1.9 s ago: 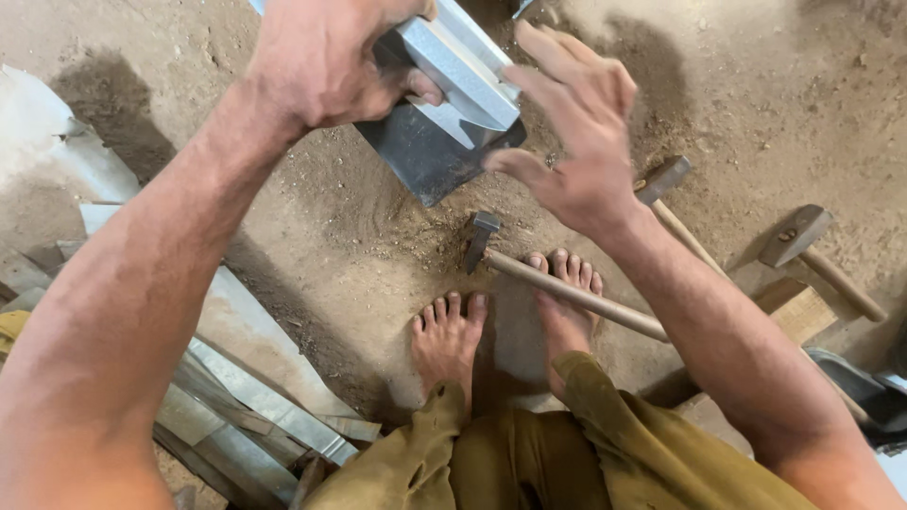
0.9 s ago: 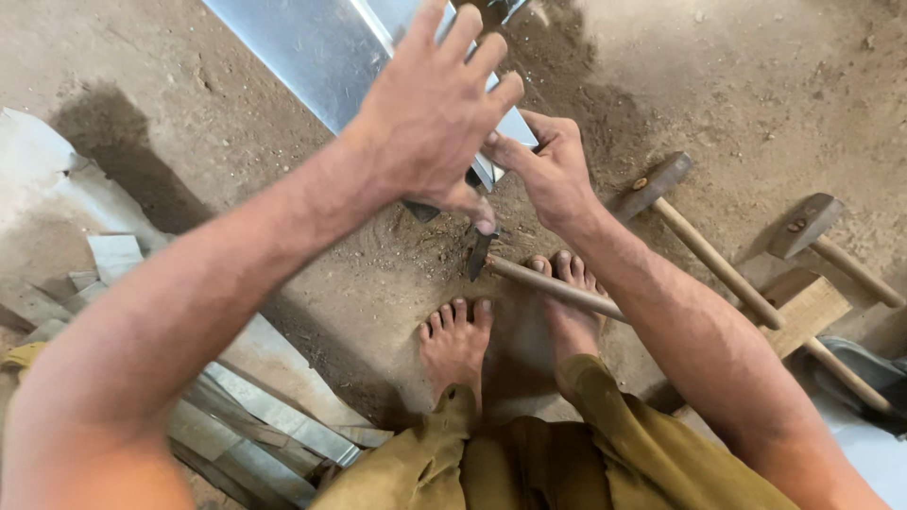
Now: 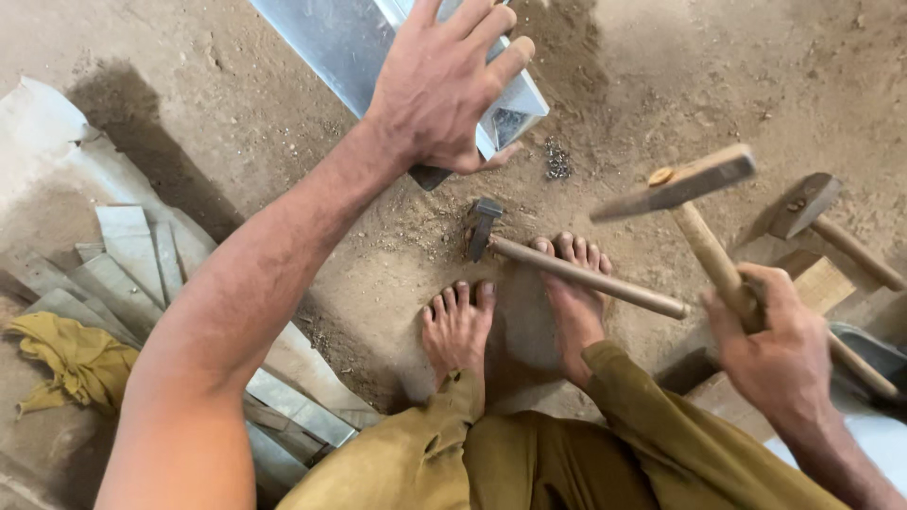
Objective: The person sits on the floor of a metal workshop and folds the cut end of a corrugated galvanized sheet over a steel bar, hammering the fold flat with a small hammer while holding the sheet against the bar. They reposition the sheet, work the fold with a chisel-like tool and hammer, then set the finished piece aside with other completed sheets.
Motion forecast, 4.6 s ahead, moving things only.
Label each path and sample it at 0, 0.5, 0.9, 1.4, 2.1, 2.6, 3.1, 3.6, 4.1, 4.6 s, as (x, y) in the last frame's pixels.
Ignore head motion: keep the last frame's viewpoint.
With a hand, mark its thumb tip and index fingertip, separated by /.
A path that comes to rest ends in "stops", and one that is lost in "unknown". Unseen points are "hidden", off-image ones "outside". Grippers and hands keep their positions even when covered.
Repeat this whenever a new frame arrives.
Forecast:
folded galvanized sheet channel: (475, 71) (465, 60) (469, 65) (459, 53) (468, 56) (463, 56) (454, 33) (461, 43) (458, 44) (450, 27)
long tapered-head hammer: (709, 248) (634, 224) (734, 290) (640, 204) (688, 241) (630, 203) (689, 210) (691, 162) (644, 219) (742, 205)
right hand: (702, 300)/(725, 285) (640, 259)/(645, 251) (659, 269)/(660, 275) (649, 252)/(656, 252) (654, 252)/(656, 258) (641, 257)/(652, 256) (650, 242)/(674, 242) (660, 218)/(678, 214) (635, 242)/(634, 234) (691, 241)/(712, 246)

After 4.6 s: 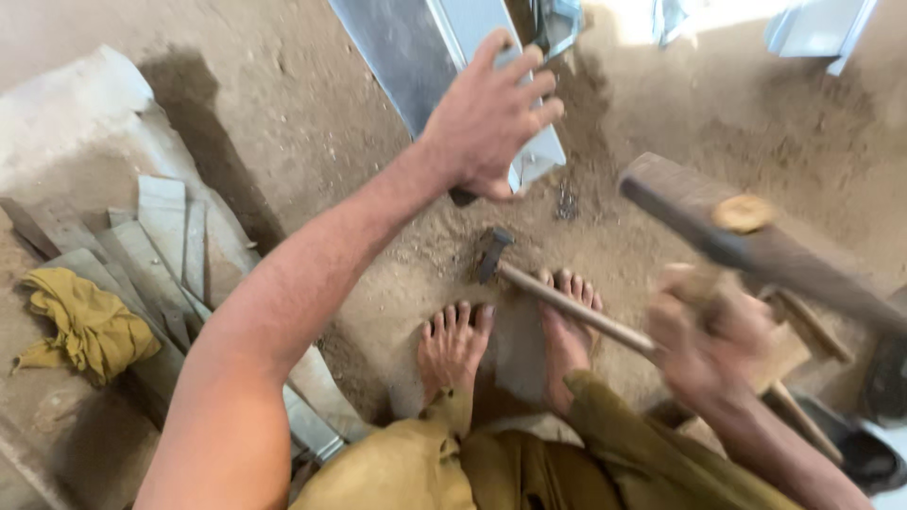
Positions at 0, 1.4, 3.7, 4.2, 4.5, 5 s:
folded galvanized sheet channel: (493, 78) hidden outside stops
small square-faced hammer: (567, 303) (587, 227) hidden hidden hidden (606, 319)
long tapered-head hammer: (726, 262) (728, 243) stops
right hand: (680, 288)/(698, 295) (575, 253)/(598, 198) unknown

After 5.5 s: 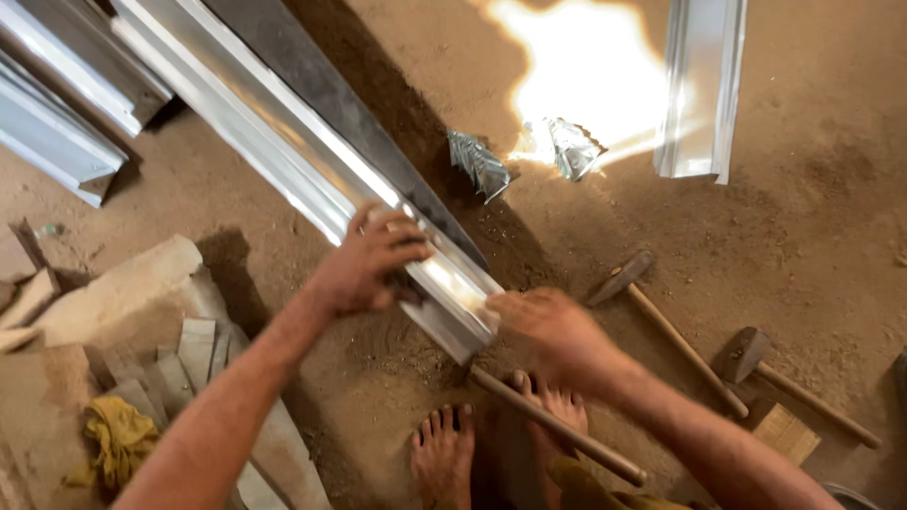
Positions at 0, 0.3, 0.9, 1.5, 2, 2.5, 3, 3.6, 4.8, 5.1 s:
folded galvanized sheet channel: (300, 163) (307, 171) (351, 207) (356, 216) (349, 227) (371, 217) (372, 228) (384, 262) (372, 285) (385, 277)
small square-faced hammer: (541, 415) (541, 415) (541, 415) (541, 415) (541, 415) (582, 374) (535, 311) (541, 400) stops
small triangular metal bracket: hidden hidden (568, 298) (528, 323) hidden hidden hidden hidden (428, 334) (436, 322)
left hand: (417, 308)/(433, 258) (424, 300)/(442, 249) (438, 308)/(456, 258) (450, 287)/(454, 277) (499, 329)/(456, 295) (455, 301)/(431, 269) (445, 295)/(427, 272) (477, 341)/(463, 312) (450, 342)/(418, 299) (458, 327)/(428, 286)
right hand: (517, 338)/(484, 308) (465, 190)/(488, 176) (574, 313)/(573, 275) (506, 340)/(512, 293) (471, 387)/(519, 284) (585, 396)/(600, 384) (519, 287)/(551, 286) (505, 395)/(502, 350) (482, 311)/(472, 307) (523, 288)/(522, 275)

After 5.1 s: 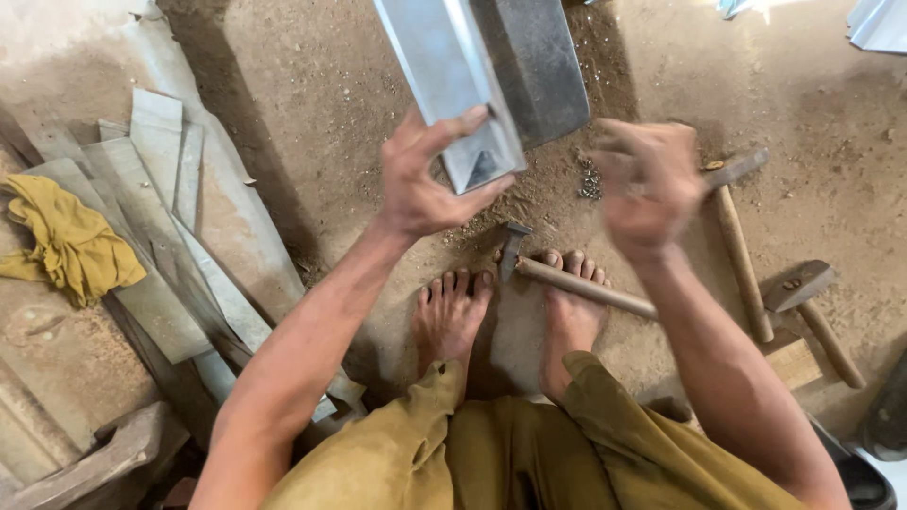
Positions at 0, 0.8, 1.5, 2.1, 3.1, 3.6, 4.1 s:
folded galvanized sheet channel: (448, 82) (467, 65) (470, 56) (481, 49) (534, 53) hidden hidden
long tapered-head hammer: (737, 248) (637, 251) (654, 283) hidden (724, 292) stops
small triangular metal bracket: (485, 169) (505, 155) (509, 149) (521, 143) hidden hidden hidden
left hand: (508, 182)/(489, 115) (519, 173)/(501, 107) (524, 167)/(509, 104) (530, 161)/(514, 100) (494, 92)/outside unknown
right hand: (601, 149)/(608, 133) (640, 284)/(648, 264) (639, 266)/(646, 232) (674, 268)/(698, 251) (584, 201)/(590, 192) (595, 194)/(596, 182) (583, 190)/(587, 181)

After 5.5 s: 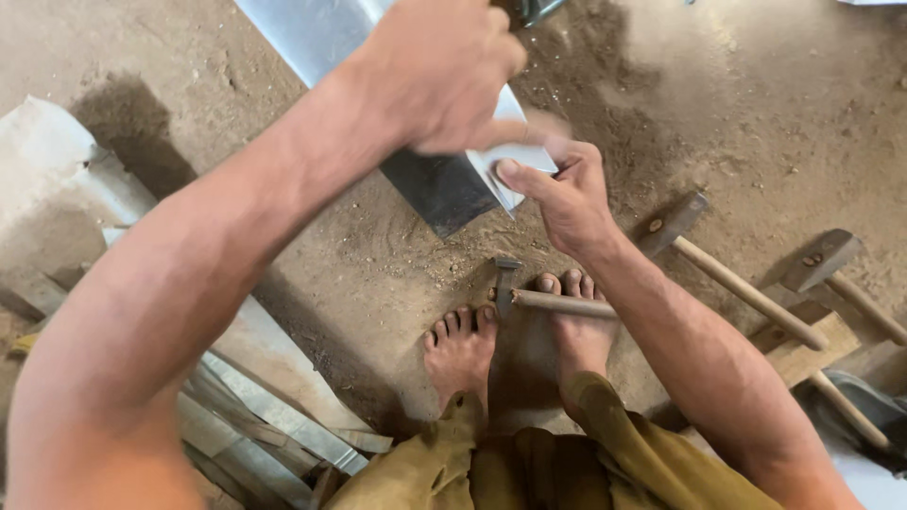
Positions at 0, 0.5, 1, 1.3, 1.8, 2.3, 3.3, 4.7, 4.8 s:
folded galvanized sheet channel: (503, 120) (476, 88) (481, 94) (482, 94) (482, 87) (484, 88) (471, 65) hidden hidden
small square-faced hammer: (564, 305) (564, 305) (564, 305) (564, 305) (564, 305) (564, 305) (564, 305) (626, 256) (635, 268)
long tapered-head hammer: (730, 279) (730, 279) (695, 267) (703, 290) (632, 254) (746, 319) (616, 221) (792, 288) (792, 288)
left hand: (557, 147)/(486, 78) (548, 176)/(534, 53) (539, 187)/(526, 73) (526, 184)/(527, 73) stops
right hand: (509, 165)/(499, 140) (564, 176)/(581, 124) (702, 304)/(723, 300) (712, 332)/(722, 316) (661, 297)/(670, 309) (682, 313)/(678, 324) (660, 275)/(668, 285) (606, 285)/(645, 204) (599, 296)/(644, 205)

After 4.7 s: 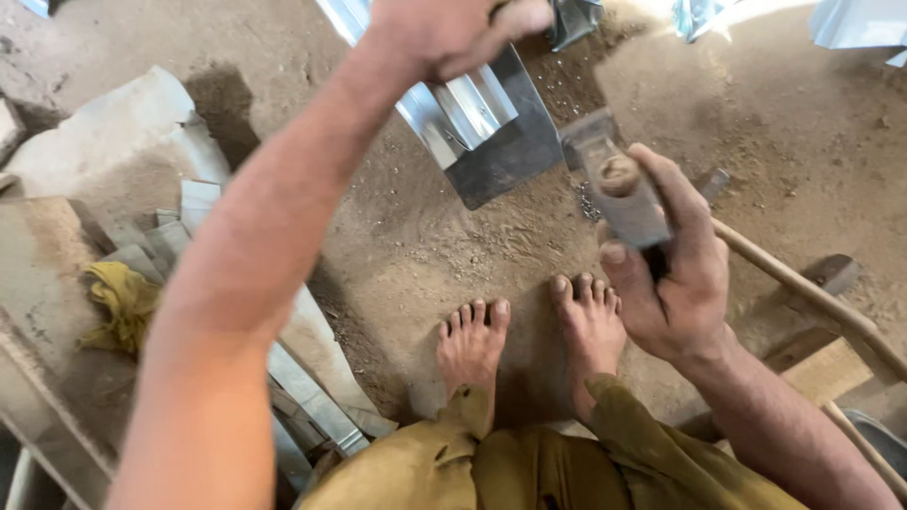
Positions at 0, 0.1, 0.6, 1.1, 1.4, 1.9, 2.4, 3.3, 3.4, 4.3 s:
folded galvanized sheet channel: hidden hidden hidden (454, 92) (402, 36) (380, 13) (320, 18) (398, 8) (403, 12) (413, 21)
small square-faced hammer: (635, 220) (642, 217) (583, 196) (600, 302) (600, 311) stops
small triangular metal bracket: hidden hidden hidden hidden hidden (744, 40) (782, 172) (773, 175) (719, 186) (623, 238)
right hand: (617, 253)/(651, 178) (610, 250)/(650, 169) (574, 210)/(564, 194) (559, 290)/(560, 237) (681, 60)/(712, 20) (717, 43)/(745, 52) (789, 157)/(797, 147) (752, 184)/(790, 147) (704, 201)/(730, 155) (606, 258)/(627, 213)

